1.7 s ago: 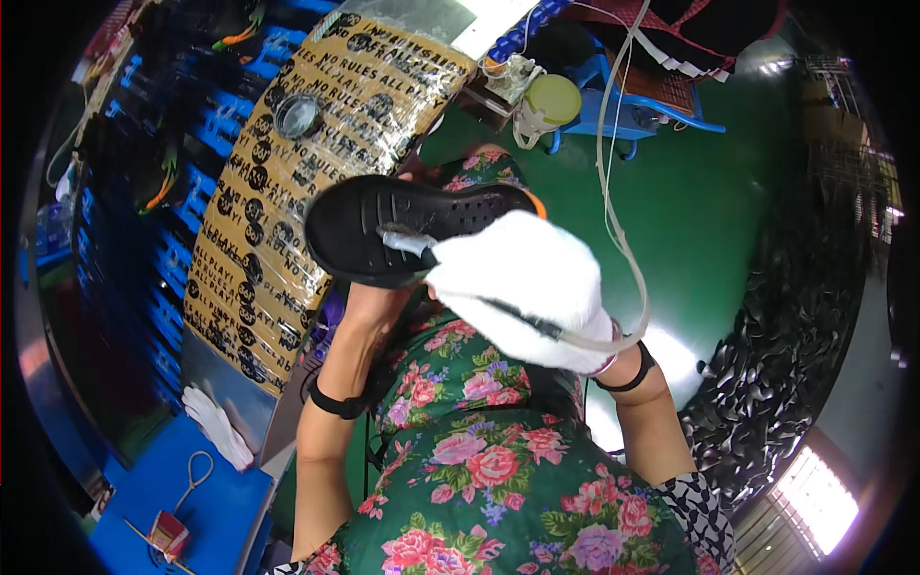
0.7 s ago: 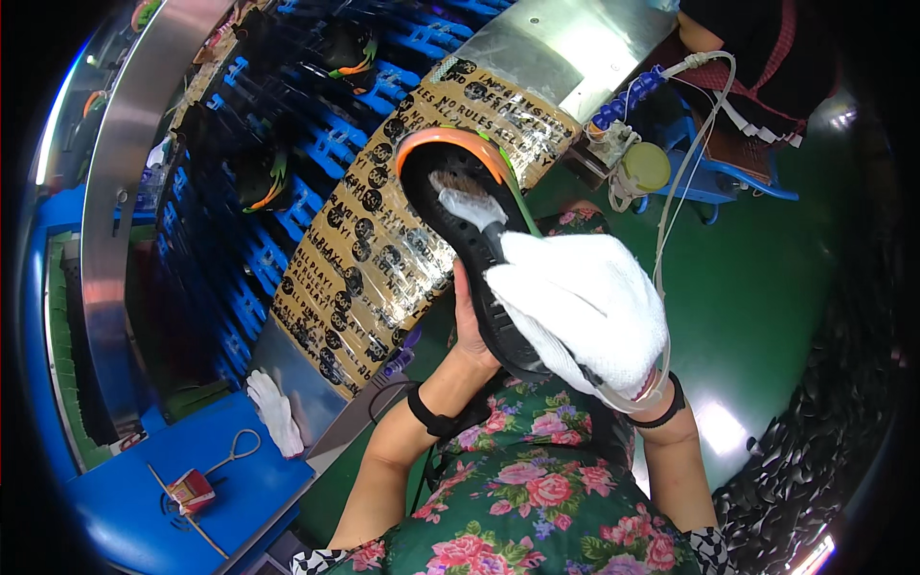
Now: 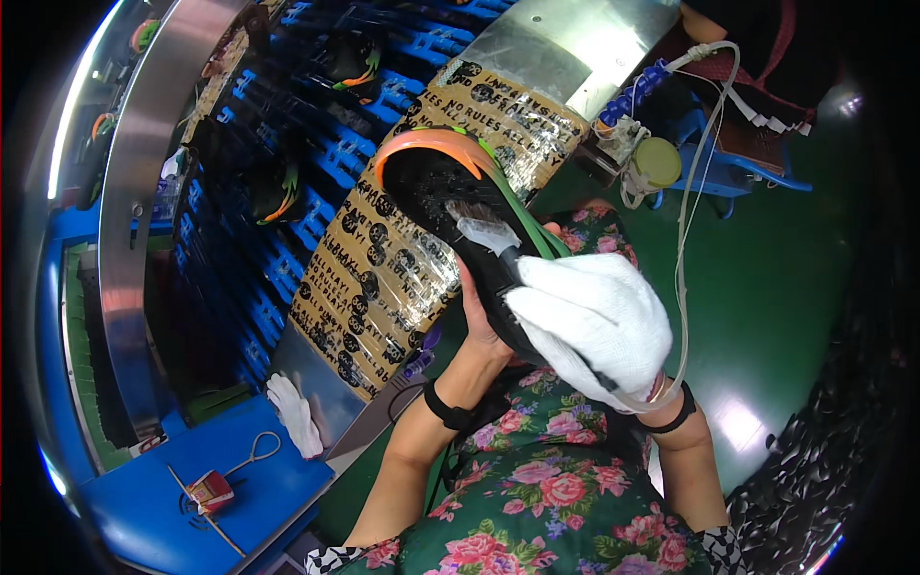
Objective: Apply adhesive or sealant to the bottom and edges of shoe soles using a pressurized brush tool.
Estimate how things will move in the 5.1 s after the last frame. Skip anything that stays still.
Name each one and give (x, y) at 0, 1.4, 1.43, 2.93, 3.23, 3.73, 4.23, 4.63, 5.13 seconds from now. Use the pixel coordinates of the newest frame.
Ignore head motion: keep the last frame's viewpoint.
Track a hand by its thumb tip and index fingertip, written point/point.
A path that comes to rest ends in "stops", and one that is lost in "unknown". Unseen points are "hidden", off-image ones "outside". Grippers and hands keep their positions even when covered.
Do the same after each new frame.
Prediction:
black shoe sole with green and orange trim: (471, 237) (427, 220) (427, 222) (546, 231) (554, 237) (541, 223) (530, 236) (471, 222) (407, 261)
hose-fed adhesive brush: (515, 262) (503, 350) (503, 360) (525, 348) (524, 338) (518, 338) (576, 159) (533, 338) (641, 264)
left hand: (435, 255)/(533, 214) (387, 230)/(485, 173) (386, 231)/(487, 174) (473, 233)/(514, 234) (490, 236)/(528, 240) (449, 220)/(516, 217) (477, 243)/(543, 229) (430, 228)/(505, 211) (389, 279)/(425, 240)
right hand: (535, 328)/(513, 300) (536, 377)/(523, 363) (541, 387)/(526, 370) (562, 392)/(535, 383) (567, 393)/(537, 378) (545, 374)/(524, 362) (593, 185)/(587, 166) (566, 366)/(566, 356) (660, 273)/(661, 248)

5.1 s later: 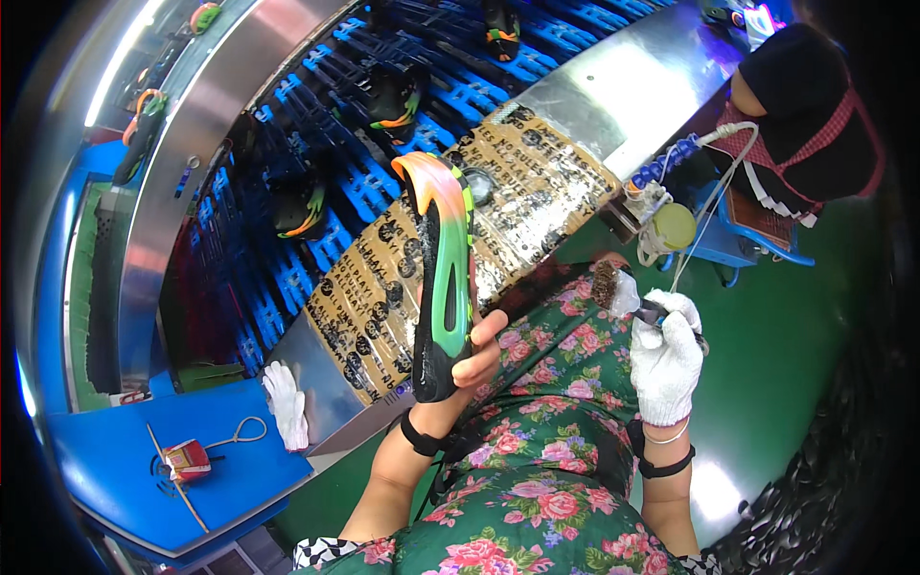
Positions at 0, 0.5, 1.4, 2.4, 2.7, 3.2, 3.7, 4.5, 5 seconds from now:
black shoe sole with green and orange trim: (443, 276) (412, 279) (214, 38) outside outside outside outside outside hidden
black shoe sole with green and orange trim: hidden hidden outside outside outside hidden hidden (484, 303) (467, 304)
hose-fed adhesive brush: (650, 312) (620, 292) (601, 271) (575, 250) (585, 237) (584, 243) (544, 258) (493, 305) (488, 294)
left hand: (422, 290)/(465, 260) (421, 324)/(438, 258) (101, 133)/outside outside outside outside (398, 18)/outside (443, 309)/(501, 282) (390, 294)/(458, 252)
right hand: (666, 321)/(670, 300) (642, 297)/(640, 278) (621, 277)/(622, 261) (593, 257)/(593, 243) (598, 239)/(591, 228) (600, 251)/(597, 236) (563, 258)/(563, 246) (512, 324)/(512, 303) (514, 316)/(519, 308)

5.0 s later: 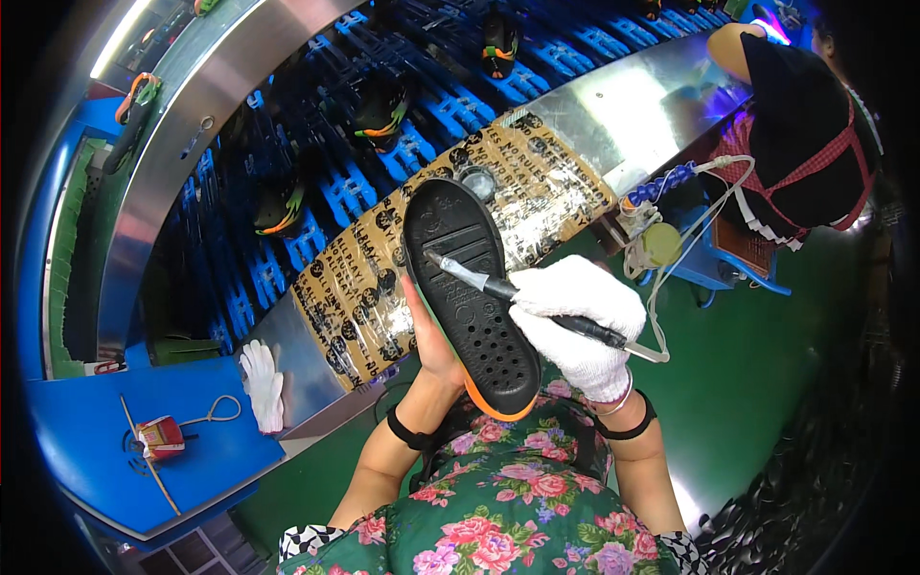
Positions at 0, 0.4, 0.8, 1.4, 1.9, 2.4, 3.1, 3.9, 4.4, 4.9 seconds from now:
black shoe sole with green and orange trim: (469, 298) (478, 296) (485, 307) (472, 292) (469, 283) (455, 271) (439, 264) (434, 264) (439, 260) (447, 256)
hose-fed adhesive brush: (500, 289) (495, 253) (509, 272) (486, 319) (497, 312) (494, 343) (507, 344) (520, 345) (519, 352) (527, 351)
left hand: (390, 282)/(463, 247) (406, 292)/(478, 254) (407, 303)/(480, 258) (410, 303)/(494, 278) (409, 287)/(516, 301) (428, 286)/(506, 292) (396, 275)/(483, 270) (393, 260)/(479, 269) (379, 263)/(482, 263) (382, 259)/(491, 266)
right hand: (522, 312)/(529, 304) (508, 309)/(496, 285) (522, 326)/(516, 300) (509, 347)/(507, 326) (511, 356)/(501, 336) (514, 368)/(511, 349) (520, 372)/(522, 354) (534, 368)/(538, 355) (537, 370)/(540, 361) (541, 370)/(545, 357)

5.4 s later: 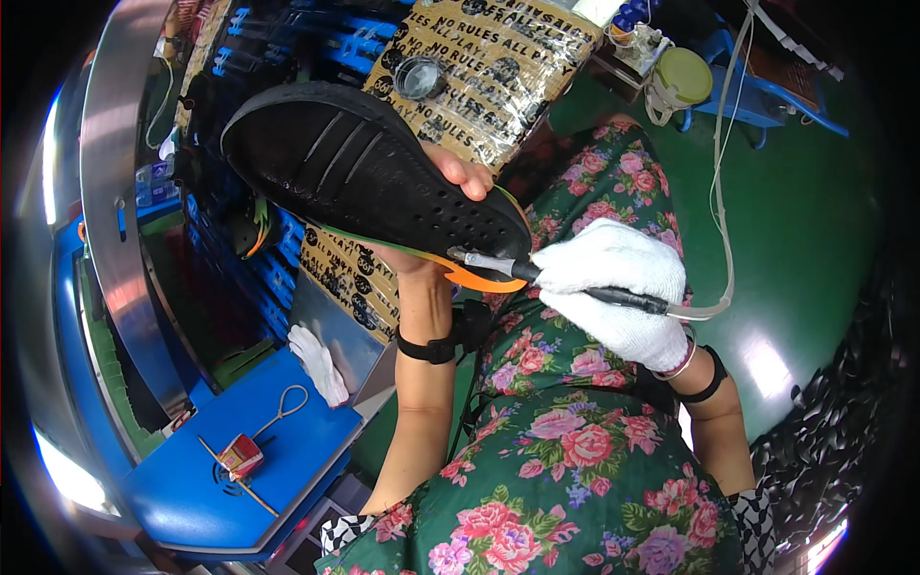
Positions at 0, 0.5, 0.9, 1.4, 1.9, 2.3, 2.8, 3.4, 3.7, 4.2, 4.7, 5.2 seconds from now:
black shoe sole with green and orange trim: (377, 184) (380, 183) (381, 180) (386, 168) (382, 178) (375, 180) (377, 168) (381, 169) (376, 149) (492, 140) (505, 151) (527, 136)
hose-fed adhesive brush: (528, 272) (540, 275) (538, 296) (553, 281) (556, 281) (548, 294) (557, 285) (543, 288) (554, 267) (596, 252) (600, 236) (628, 215)
left hand: (335, 206)/(431, 168) (340, 213)/(453, 177) (374, 218)/(462, 174) (309, 215)/(452, 155) (345, 216)/(457, 175) (392, 226)/(459, 188) (379, 203)/(445, 178) (354, 196)/(421, 163) (304, 205)/(443, 121) (395, 105)/(510, 109) (405, 121)/(525, 112) (431, 114)/(546, 83)
right hand: (555, 292)/(553, 277) (568, 290)/(568, 276) (563, 323)/(563, 306) (577, 308)/(586, 296) (582, 310)/(589, 297) (575, 325)/(581, 311) (583, 324)/(588, 311) (576, 336)/(561, 319) (584, 320)/(575, 300) (614, 275)/(622, 262) (626, 256)/(617, 230) (657, 205)/(611, 180)

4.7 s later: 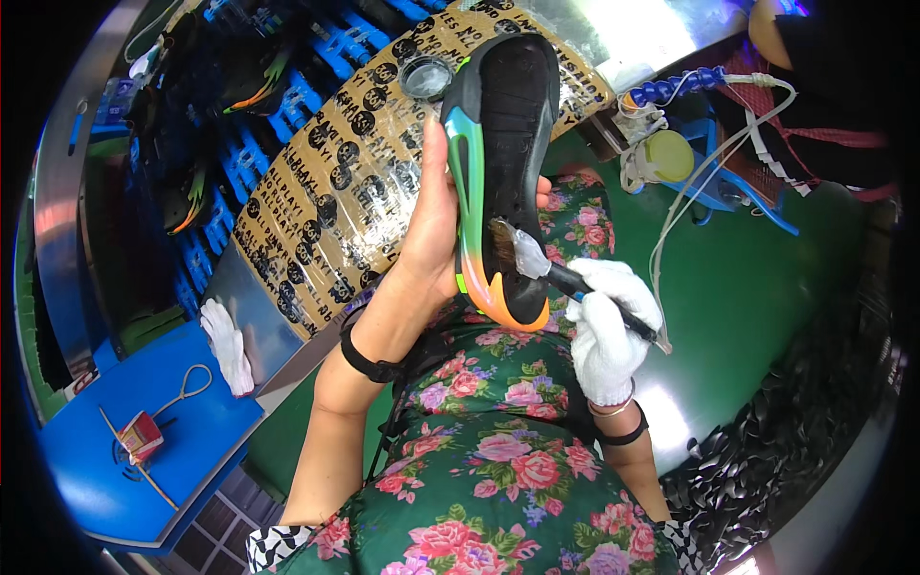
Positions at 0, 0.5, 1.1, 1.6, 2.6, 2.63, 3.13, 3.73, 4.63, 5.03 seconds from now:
black shoe sole with green and orange trim: (503, 180) (530, 173) (628, 158) (632, 156) (579, 155) (578, 157) (575, 138) (571, 118) (592, 137) (572, 148)
hose-fed adhesive brush: (568, 282) (595, 268) (649, 266) (642, 267) (612, 258) (612, 258) (611, 244) (621, 240) (629, 251) (611, 261)
left hand: (418, 117)/(531, 148) (449, 120)/(565, 130) (541, 327)/(575, 279) (550, 330)/(579, 274) unknown
right hand: (587, 305)/(585, 280) (624, 266)/(587, 233) (683, 271)/(653, 235) (682, 279)/(654, 240) (641, 269)/(612, 232) (641, 270)/(613, 232) (650, 261)/(619, 223) (663, 250)/(626, 208) (664, 267)/(630, 221) (650, 281)/(616, 233)

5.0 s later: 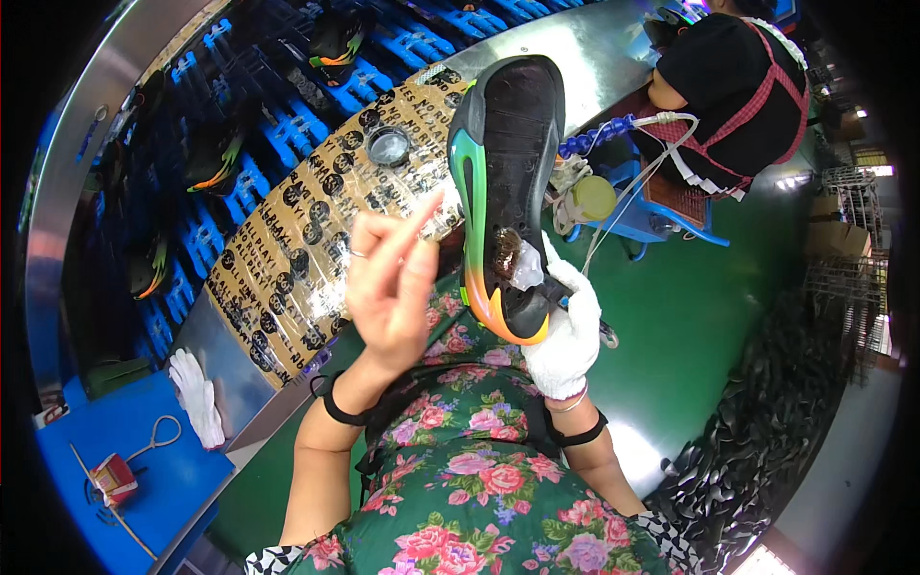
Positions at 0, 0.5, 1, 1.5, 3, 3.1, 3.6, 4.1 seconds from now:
black shoe sole with green and orange trim: (509, 198) (405, 224) (387, 231) (364, 229) (387, 218) (386, 211) (429, 204) (468, 233)
hose-fed adhesive brush: (549, 285) (480, 316) (464, 326) (480, 339) (491, 333) (490, 334) (487, 346) (482, 390)
left hand: (430, 246)/(427, 192) (330, 196)/(420, 164) (289, 225)/(442, 209) (247, 237)/(414, 208) (284, 243)/(429, 169) (269, 240)/(433, 174) (281, 203)/(479, 214) (318, 178)/(497, 202)
right hand: (584, 294)/(550, 262) (509, 337)/(486, 300) (489, 369)/(486, 345) (499, 373)/(498, 356) (513, 386)/(506, 364) (510, 383)/(505, 362) (506, 385)/(501, 374) (511, 410)/(496, 404)

